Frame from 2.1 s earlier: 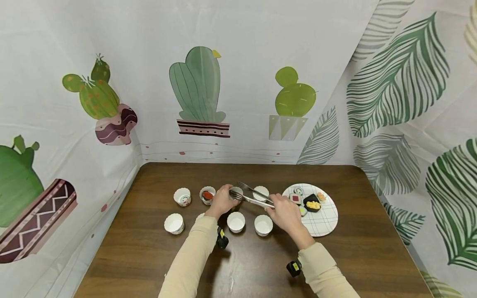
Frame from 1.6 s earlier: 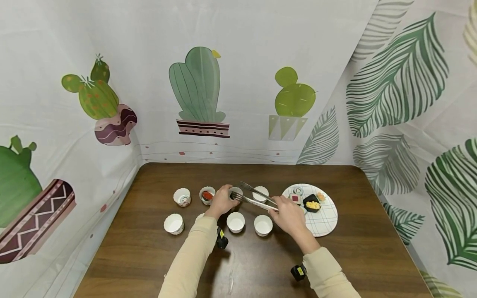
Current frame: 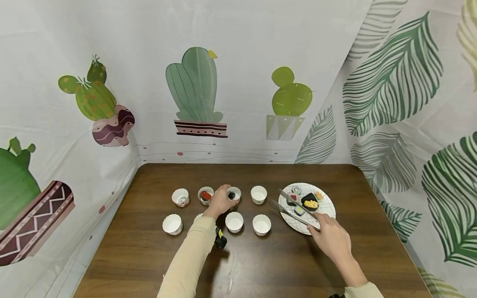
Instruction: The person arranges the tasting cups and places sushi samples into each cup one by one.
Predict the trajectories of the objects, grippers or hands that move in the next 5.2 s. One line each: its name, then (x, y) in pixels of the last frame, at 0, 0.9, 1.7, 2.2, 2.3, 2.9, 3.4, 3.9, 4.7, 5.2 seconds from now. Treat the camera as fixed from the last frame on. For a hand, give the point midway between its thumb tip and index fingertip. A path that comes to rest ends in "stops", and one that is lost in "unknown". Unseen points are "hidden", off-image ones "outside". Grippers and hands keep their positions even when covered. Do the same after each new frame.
metal tongs: (297, 211) (318, 222) (318, 222) (319, 223) (319, 223) (319, 223) (321, 222) (321, 220) (318, 218) (310, 215)
small sushi roll with light green center: (299, 210) (299, 210) (299, 210) (301, 209) (301, 209) (301, 208) (302, 207) (302, 205) (298, 202) (291, 200)
left hand: (235, 194) (235, 194) (235, 194) (235, 194) (235, 194) (236, 192) (243, 186) (254, 185) (261, 191) (260, 193)
right hand: (315, 222) (336, 235) (337, 238) (338, 237) (338, 237) (337, 237) (340, 237) (340, 235) (336, 234) (329, 230)

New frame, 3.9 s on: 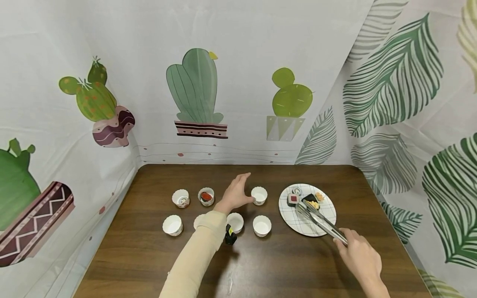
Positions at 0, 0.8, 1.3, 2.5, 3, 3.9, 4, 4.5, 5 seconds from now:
metal tongs: (322, 221) (318, 219) (311, 216) (298, 206) (288, 204) (279, 201) (279, 201) (285, 202) (296, 204)
small sushi roll with light green center: (303, 206) (299, 203) (291, 201) (280, 191) (269, 191) (259, 193) (259, 195) stops
left hand: (254, 186) (261, 192) stops
right hand: (341, 236) (337, 235) (330, 231) (316, 220) (306, 216) (296, 213) (296, 213) (301, 212) (313, 215)

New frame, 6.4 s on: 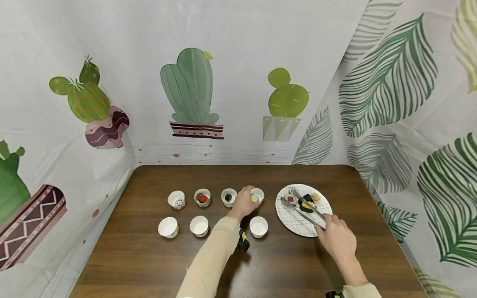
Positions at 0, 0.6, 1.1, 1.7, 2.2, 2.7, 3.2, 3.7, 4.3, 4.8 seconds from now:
left hand: (259, 195) (259, 195) (259, 195) (259, 194) (257, 190) (249, 190) (234, 195) (211, 202) (182, 211) (172, 220)

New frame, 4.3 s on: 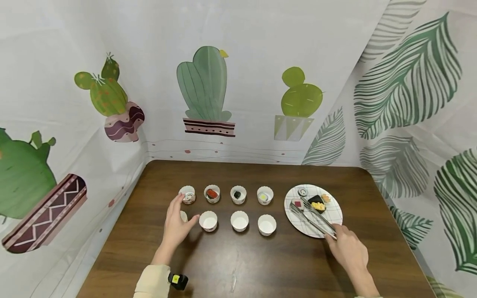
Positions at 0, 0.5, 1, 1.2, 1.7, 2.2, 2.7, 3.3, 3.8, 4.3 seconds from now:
metal tongs: (315, 219) (316, 218) (317, 218) (317, 218) (318, 216) (311, 212) (295, 207) (269, 204) (249, 205) (233, 207)
square sushi roll with red center: (298, 204) (299, 202) (299, 202) (299, 202) (299, 200) (292, 197) (274, 195) (249, 195) (229, 197) (213, 199)
left hand: (192, 206) (182, 214) (180, 218) stops
right hand: (332, 231) (334, 231) (335, 231) (336, 231) (336, 230) (330, 225) (313, 219) (287, 215) (267, 213) (251, 213)

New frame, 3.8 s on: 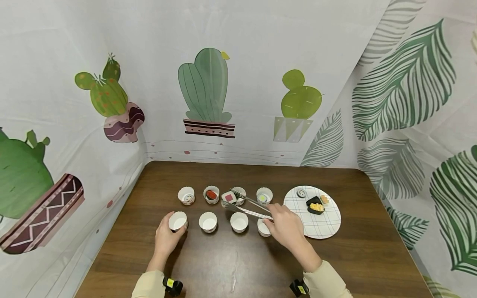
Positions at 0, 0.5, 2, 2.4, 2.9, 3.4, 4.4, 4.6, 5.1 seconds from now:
metal tongs: (250, 206) (233, 208) (197, 218) (194, 219) (193, 219) (197, 218) (232, 212) (242, 212) (266, 210)
square sushi roll with red center: (229, 198) (213, 200) (179, 214) (176, 217) (175, 218) (178, 221) stops
right hand: (268, 214) (251, 214) (217, 219) (214, 221) (213, 222) (217, 221) (250, 216) (259, 216) (282, 219)

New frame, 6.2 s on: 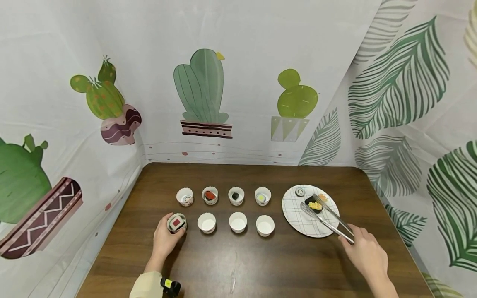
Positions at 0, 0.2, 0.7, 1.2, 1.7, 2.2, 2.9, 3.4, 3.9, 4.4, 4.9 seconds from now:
metal tongs: (329, 219) (335, 221) (335, 228) (336, 230) (334, 227) (334, 227) (334, 226) (334, 226) (336, 227) (336, 226) (330, 221)
left hand: (178, 223) (178, 223) (178, 223) (178, 223) (178, 223) (180, 216) (200, 213) (207, 217) (209, 219) stops
right hand: (348, 233) (354, 235) (354, 242) (355, 244) (354, 242) (353, 242) (352, 242) (353, 242) (355, 243) (354, 242) (349, 237)

